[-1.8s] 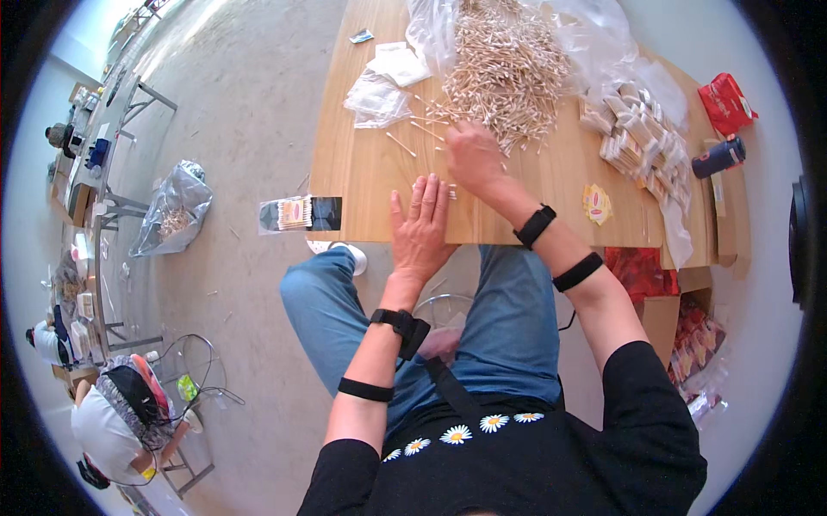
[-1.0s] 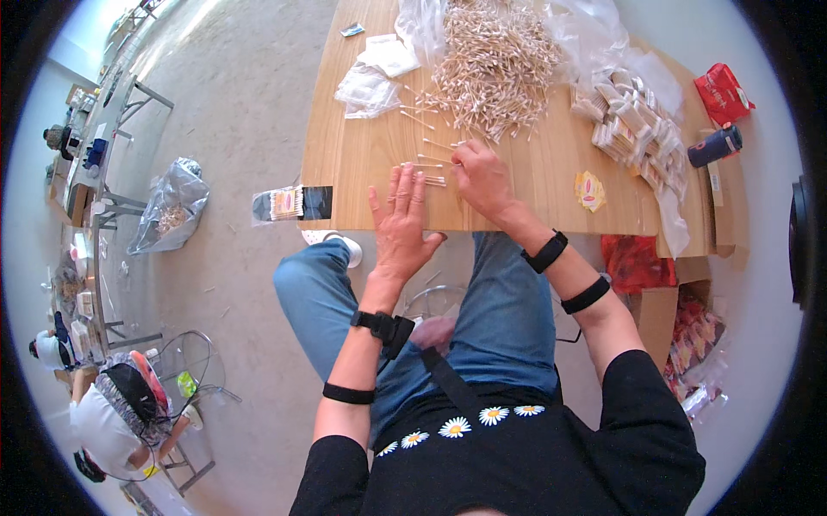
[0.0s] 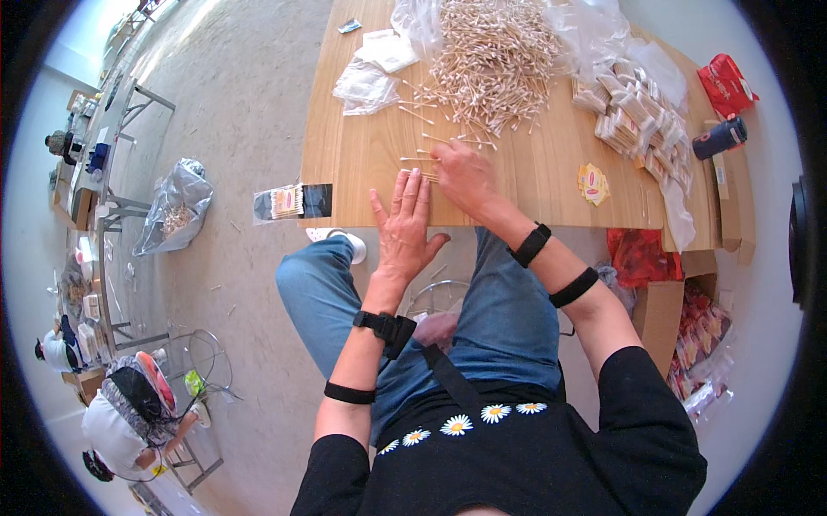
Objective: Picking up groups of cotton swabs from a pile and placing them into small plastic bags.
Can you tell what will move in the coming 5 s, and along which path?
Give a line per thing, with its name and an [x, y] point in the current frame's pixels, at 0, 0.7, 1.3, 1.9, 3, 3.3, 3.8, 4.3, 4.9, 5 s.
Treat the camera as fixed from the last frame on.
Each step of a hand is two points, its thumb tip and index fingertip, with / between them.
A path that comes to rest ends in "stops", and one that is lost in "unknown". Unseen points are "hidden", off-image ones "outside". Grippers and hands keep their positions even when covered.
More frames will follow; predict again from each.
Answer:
right hand: [438, 163]/[439, 160] [453, 155]/[455, 148] [448, 164]/[450, 161] [447, 167]/[451, 163] [479, 146]/[479, 142] [482, 129]/[480, 129] [478, 119]/[477, 120] [456, 134]/[456, 136] [439, 160]/[441, 161] [438, 137]/[440, 135]

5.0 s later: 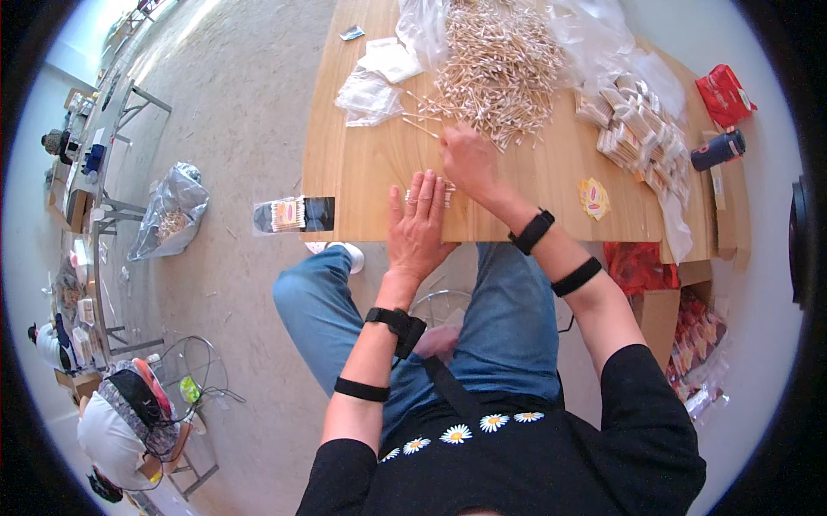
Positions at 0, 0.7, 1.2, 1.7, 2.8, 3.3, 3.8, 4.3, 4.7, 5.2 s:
right hand: [442, 149]/[444, 147] [456, 156]/[457, 153] [443, 177]/[444, 176] [477, 146]/[479, 143] [440, 133]/[439, 130] [442, 153]/[441, 151] [454, 161]/[460, 152] [454, 149]/[453, 148] [446, 154]/[447, 152] [483, 162]/[486, 160]

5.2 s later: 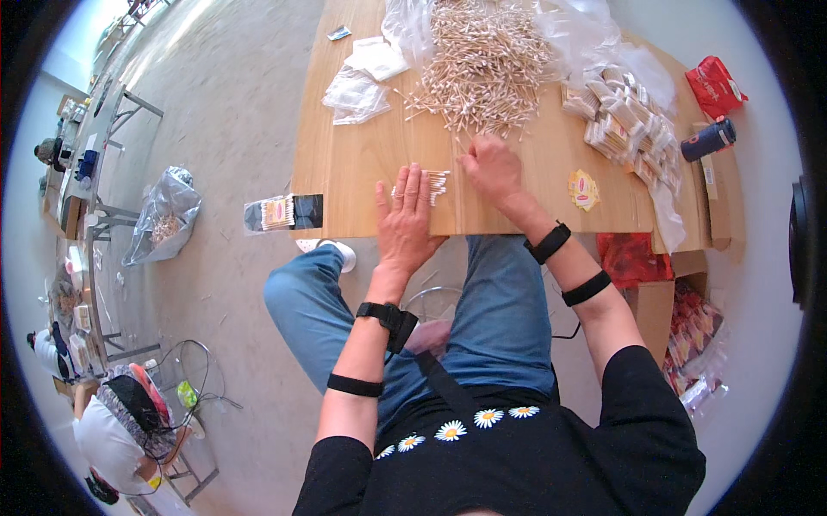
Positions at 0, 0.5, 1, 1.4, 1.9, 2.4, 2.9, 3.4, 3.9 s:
right hand: [471, 156]/[475, 154] [466, 160]/[472, 157] [435, 166]/[435, 163] [450, 162]/[450, 161] [465, 147]/[461, 141] [425, 135]/[412, 115] [438, 133]/[445, 103] [493, 129]/[523, 105] [433, 248]/[436, 174]

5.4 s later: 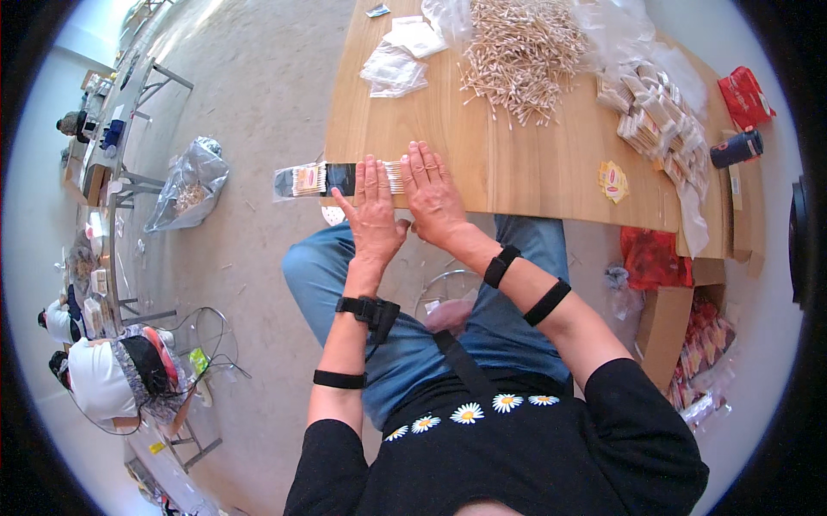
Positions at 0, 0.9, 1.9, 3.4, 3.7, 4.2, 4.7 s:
left hand: [405, 224]/[379, 165] [396, 212]/[386, 157] [383, 205]/[386, 198] [372, 192]/[380, 185] [370, 191]/[378, 181] stops

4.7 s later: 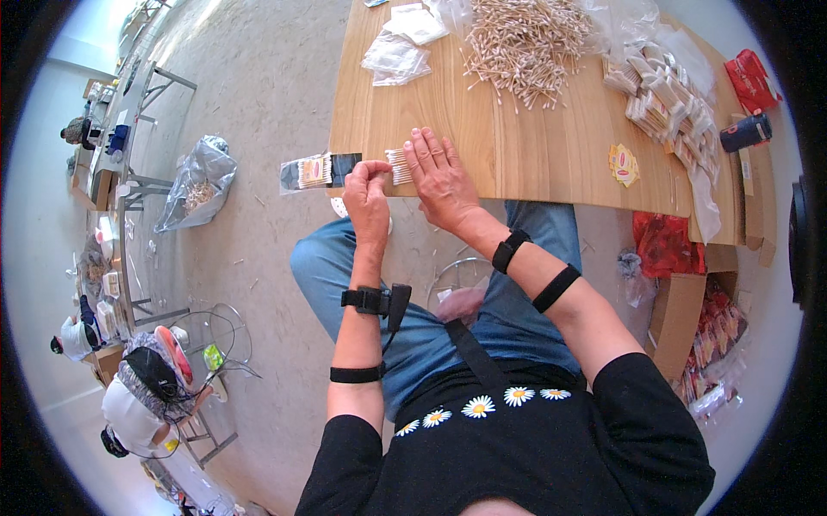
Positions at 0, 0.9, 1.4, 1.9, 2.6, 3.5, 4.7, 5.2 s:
bunch of cotton swabs: [406, 165] [405, 165] [404, 165] [405, 166] [403, 172] [403, 173] [416, 167] [372, 169]
single cotton swab: hidden hidden hidden [387, 154] [384, 126] hidden hidden hidden
left hand: [375, 176]/[385, 170] [377, 171]/[384, 162] [379, 171]/[384, 162] [378, 162]/[381, 158] [365, 131]/[364, 131] [354, 130]/[368, 129] [353, 178]/[354, 169] [311, 164]/[324, 169]

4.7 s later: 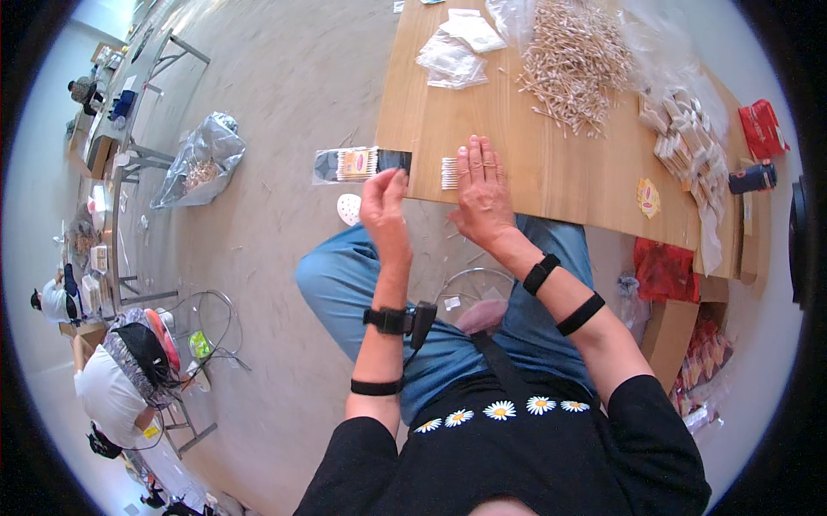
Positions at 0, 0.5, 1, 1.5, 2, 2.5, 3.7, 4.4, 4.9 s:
bunch of cotton swabs: [457, 174] [412, 170] [408, 169] [394, 164] [405, 165] [401, 165] [388, 165] hidden hidden
left hand: [398, 177]/[397, 168] [349, 156]/[358, 163] [355, 153]/[358, 156] [355, 153]/[357, 154] [353, 151]/[357, 152] [356, 152]/[360, 152] [338, 148]/[342, 154] [337, 151]/[342, 155] [315, 166]/[322, 170]
right hand: [457, 206]/[462, 150] [411, 212]/[419, 146] [406, 210]/[416, 146] [388, 195]/[398, 138] [406, 214]/[429, 142] [392, 202]/[411, 142] [385, 207]/[404, 140] unknown

